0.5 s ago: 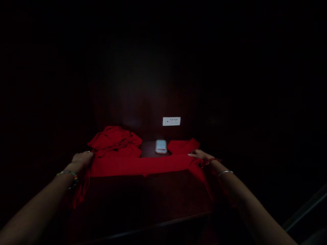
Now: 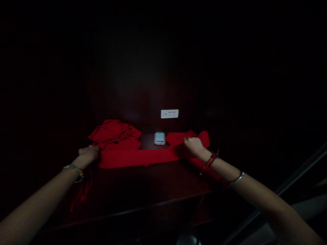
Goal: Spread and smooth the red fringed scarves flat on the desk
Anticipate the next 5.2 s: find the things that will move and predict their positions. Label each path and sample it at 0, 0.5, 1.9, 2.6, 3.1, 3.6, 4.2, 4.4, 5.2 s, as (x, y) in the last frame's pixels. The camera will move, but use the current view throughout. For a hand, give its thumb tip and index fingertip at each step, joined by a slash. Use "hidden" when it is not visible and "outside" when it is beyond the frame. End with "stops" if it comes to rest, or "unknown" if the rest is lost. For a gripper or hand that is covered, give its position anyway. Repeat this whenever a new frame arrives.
long red fringed scarf: (151, 157) (160, 158) (162, 155) (162, 154) (159, 155) (155, 151) (149, 152) (149, 153) (151, 155)
right hand: (186, 144)/(186, 143) (174, 179)/(171, 172) (166, 160)/(169, 153) (167, 147)/(167, 147) (165, 143)/(165, 140) (159, 152)/(162, 144) (156, 168)/(158, 159) (157, 167)/(159, 159) (155, 159)/(153, 158)

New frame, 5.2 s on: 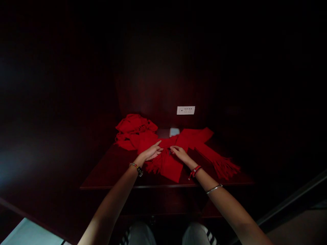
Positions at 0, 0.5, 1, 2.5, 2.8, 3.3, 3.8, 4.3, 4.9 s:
left hand: (160, 148)/(161, 141) (156, 147)/(157, 141) (157, 145)/(160, 143) (146, 145)/(151, 141) (158, 147)/(162, 146) (165, 154)/(169, 155) (171, 162)/(174, 162) (157, 156)/(156, 146) (165, 147)/(166, 144)
right hand: (171, 148)/(169, 148) (171, 148)/(168, 143) (175, 150)/(172, 143) (173, 164)/(165, 163) (174, 163)/(168, 162) (177, 163)/(175, 165) (178, 162)/(174, 159) (179, 161)/(176, 160) (181, 159)/(177, 158)

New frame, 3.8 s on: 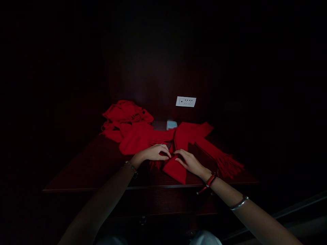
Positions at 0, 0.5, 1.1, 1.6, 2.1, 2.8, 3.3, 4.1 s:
long red fringed scarf: (168, 137) (168, 138) (170, 139) (169, 139) (169, 140) (169, 141) (167, 147) (171, 146)
left hand: (168, 159)/(171, 158) (151, 150)/(151, 139) (161, 141)/(163, 137) (156, 158)/(162, 145) (158, 155)/(161, 145) (161, 155)/(163, 144) (161, 153)/(163, 145) (167, 145)/(164, 139)
right hand: (176, 159)/(172, 155) (178, 158)/(174, 157) (181, 155)/(176, 153) (178, 147)/(172, 147) (176, 145)/(172, 146) (173, 142)/(171, 143) (166, 142)/(164, 143) (177, 153)/(178, 153)

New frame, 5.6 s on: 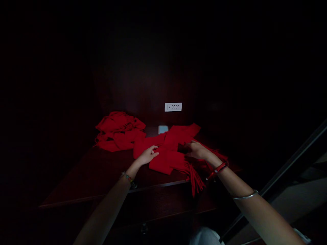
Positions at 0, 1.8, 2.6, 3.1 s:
left hand: (158, 153)/(158, 149) (159, 155)/(157, 151) (163, 158)/(163, 145) (165, 164)/(168, 154)

